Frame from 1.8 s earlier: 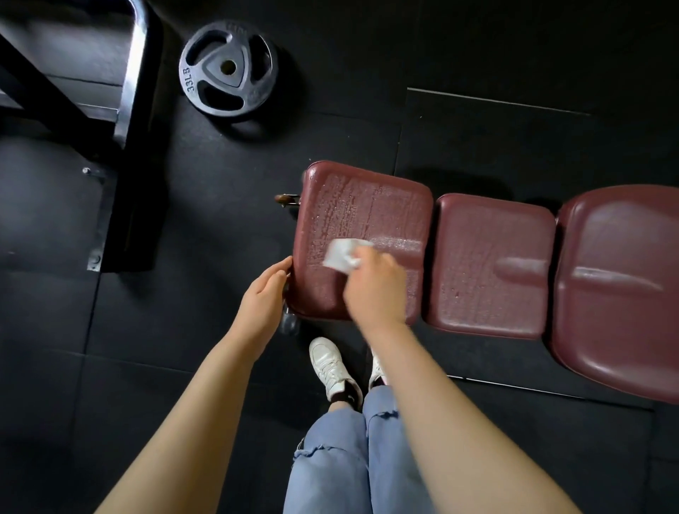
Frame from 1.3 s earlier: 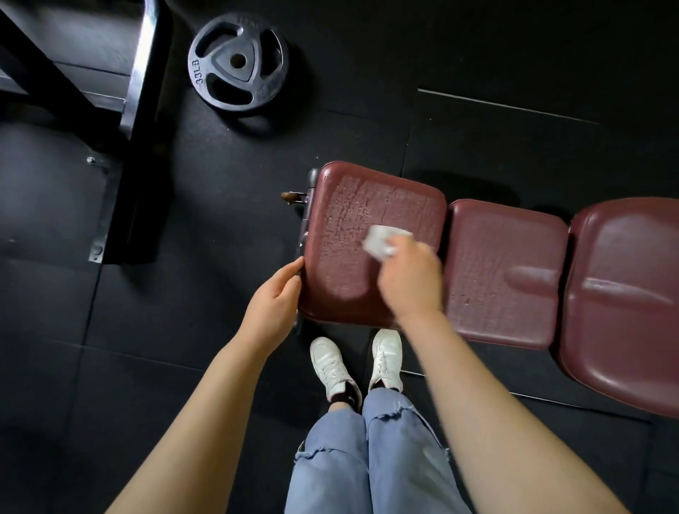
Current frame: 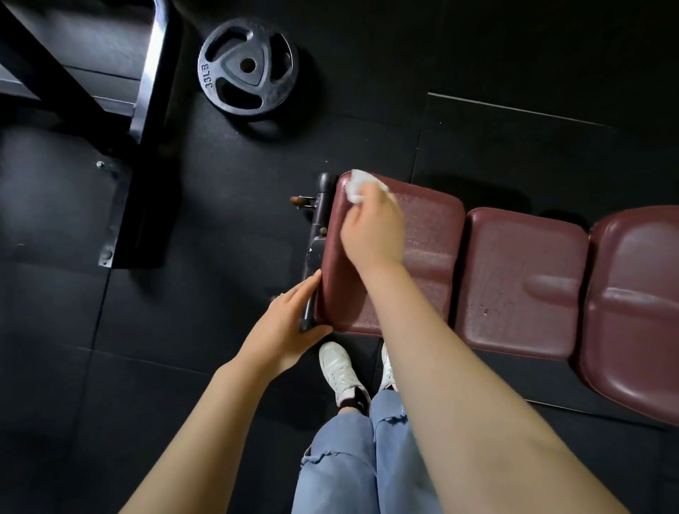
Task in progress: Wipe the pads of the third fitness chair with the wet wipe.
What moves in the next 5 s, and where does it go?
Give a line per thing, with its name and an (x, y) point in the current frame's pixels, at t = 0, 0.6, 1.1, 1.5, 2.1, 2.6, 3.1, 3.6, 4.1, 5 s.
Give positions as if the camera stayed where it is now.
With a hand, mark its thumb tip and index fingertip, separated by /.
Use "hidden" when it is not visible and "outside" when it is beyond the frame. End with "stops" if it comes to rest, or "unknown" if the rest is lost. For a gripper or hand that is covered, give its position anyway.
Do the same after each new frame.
white wet wipe: (362, 185) (354, 161) (459, 208) (503, 197) (466, 337) (497, 207) (510, 230) (520, 325) (526, 317) (573, 222)
left hand: (329, 331)/(319, 266) (328, 331)/(320, 270) (325, 330)/(315, 271) (364, 314)/(372, 267) (432, 325)/(441, 283) (450, 332)/(462, 292) (460, 336)/(465, 295) (472, 344)/(472, 293) (471, 345)/(466, 296) (470, 342)/(469, 292)
right hand: (365, 210)/(363, 196) (363, 179)/(356, 167) (476, 221)/(476, 211) (519, 202)/(514, 197) (478, 373)/(471, 359) (507, 228)/(509, 214) (521, 245)/(523, 235) (531, 346)/(522, 337) (530, 344)/(531, 334) (583, 233)/(585, 229)

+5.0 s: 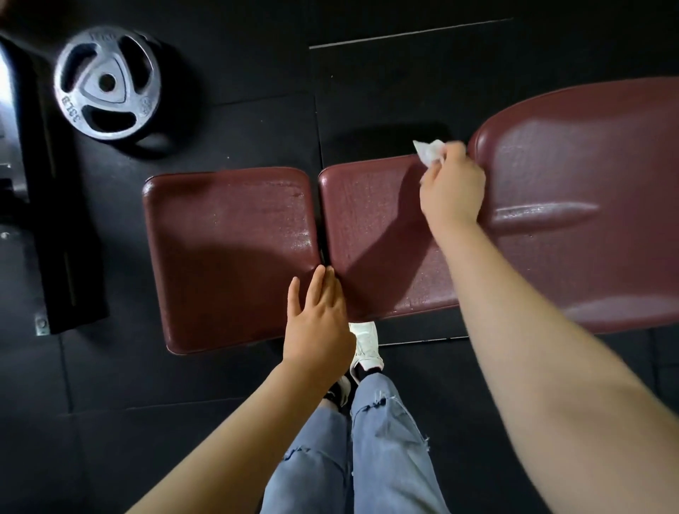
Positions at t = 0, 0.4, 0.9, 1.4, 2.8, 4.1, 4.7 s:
white wet wipe: (430, 152) (449, 276) (467, 234) (349, 302) (387, 228) (427, 161) (400, 149)
left hand: (346, 319)/(332, 266) (351, 319)/(334, 267) (346, 320)/(333, 270) (327, 313)/(329, 266) (327, 310)/(331, 264) (333, 316)/(337, 268) (328, 329)/(329, 283)
right hand: (441, 161)/(447, 153) (459, 301)/(455, 291) (473, 252)/(479, 244) (356, 326)/(341, 315) (392, 251)/(393, 241) (443, 184)/(443, 169) (414, 152)/(418, 145)

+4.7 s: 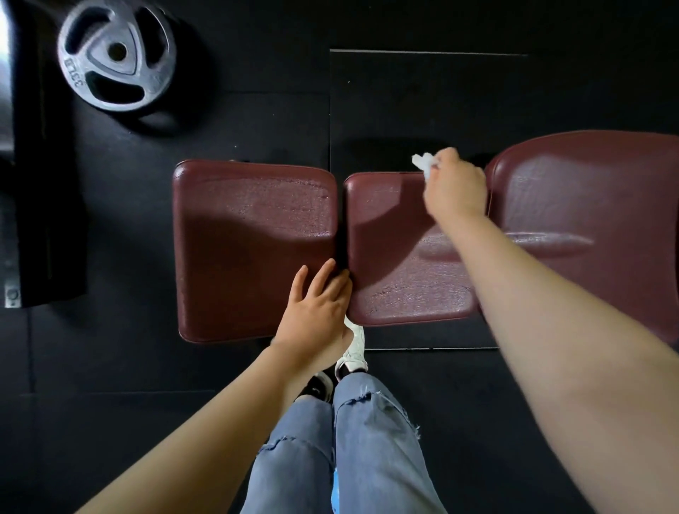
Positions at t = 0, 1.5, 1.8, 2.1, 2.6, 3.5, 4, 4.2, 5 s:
white wet wipe: (425, 163) outside hidden hidden outside outside outside outside outside
right hand: (440, 168)/(443, 161) outside unknown

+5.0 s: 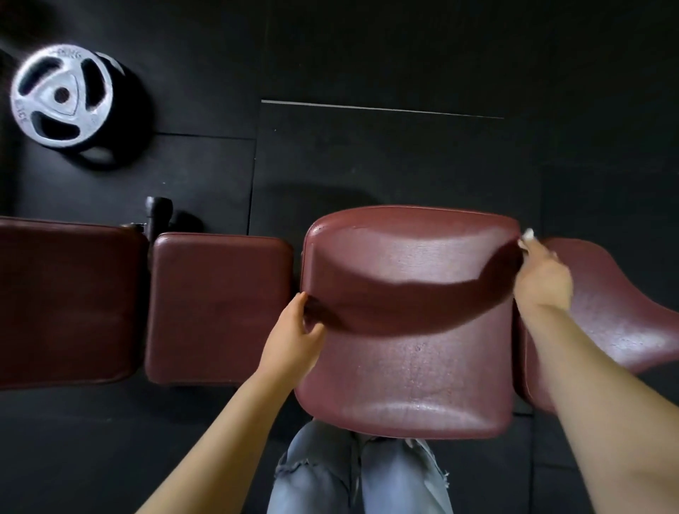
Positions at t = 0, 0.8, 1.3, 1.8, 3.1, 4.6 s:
white wet wipe: (527, 236) (471, 236) (349, 252) (504, 295) (492, 324) (382, 366)
left hand: (318, 320)/(307, 285) (315, 336)/(307, 299) (316, 364)/(300, 325) (315, 360)/(301, 321) (296, 397)/(294, 355) (293, 436)/(298, 383)
right hand: (531, 258)/(521, 241) (471, 256)/(458, 238) (339, 274)/(330, 270) (501, 316)/(492, 297) (493, 347)/(483, 326) (384, 395)/(369, 374)

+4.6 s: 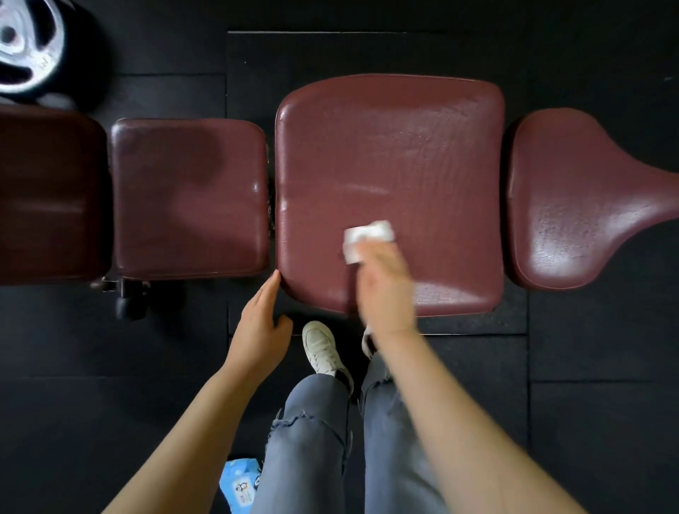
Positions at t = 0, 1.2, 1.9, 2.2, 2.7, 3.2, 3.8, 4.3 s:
white wet wipe: (367, 240) (462, 277) (474, 295) (498, 295) (324, 300) (456, 321) (287, 274) (272, 142)
left hand: (280, 319)/(281, 267) (268, 327)/(280, 273) (267, 331)/(284, 276) (271, 330)/(287, 276) (269, 332)/(286, 275) (269, 334)/(288, 275) (262, 308)/(262, 266) (274, 297)/(273, 257)
right hand: (371, 267)/(355, 252) (455, 309)/(449, 286) (488, 320)/(466, 299) (487, 313)/(489, 293) (340, 323)/(321, 308) (470, 343)/(450, 326) (299, 279)/(287, 277) (270, 127)/(285, 129)

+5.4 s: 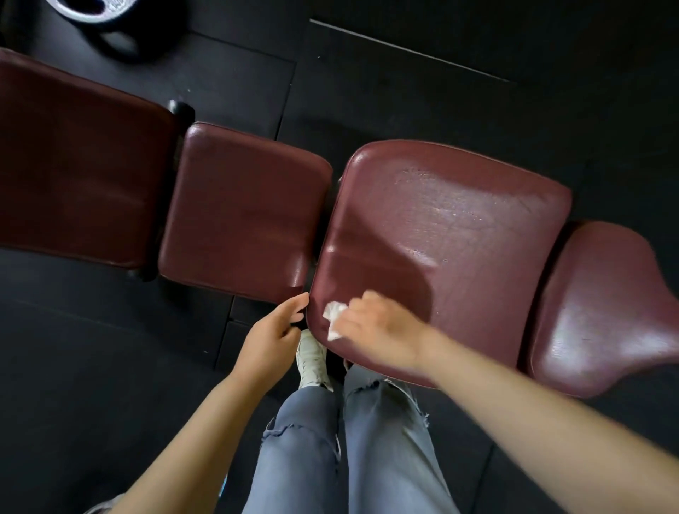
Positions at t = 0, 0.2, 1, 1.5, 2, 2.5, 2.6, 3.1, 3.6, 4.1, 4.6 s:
white wet wipe: (336, 319) (400, 118) (399, 230) (450, 134) (426, 239) (435, 343) (438, 309) (456, 344) (519, 192) (552, 204) (506, 362)
left hand: (287, 333)/(310, 294) (288, 330)/(316, 293) (290, 329)/(309, 295) (315, 325)/(320, 278) (351, 320)/(332, 268) (377, 340)/(333, 268) (374, 338)/(331, 268) (376, 322)/(329, 271) (376, 320)/(325, 273) (380, 320)/(329, 270) (382, 318)/(330, 270)
right hand: (353, 329)/(343, 334) (421, 123)/(411, 119) (401, 249)/(394, 238) (462, 136)/(464, 124) (434, 252)/(433, 242) (441, 363)/(432, 361) (450, 311)/(445, 311) (462, 360)/(455, 354) (533, 205)/(533, 201) (567, 205)/(567, 207) (513, 370)/(505, 364)

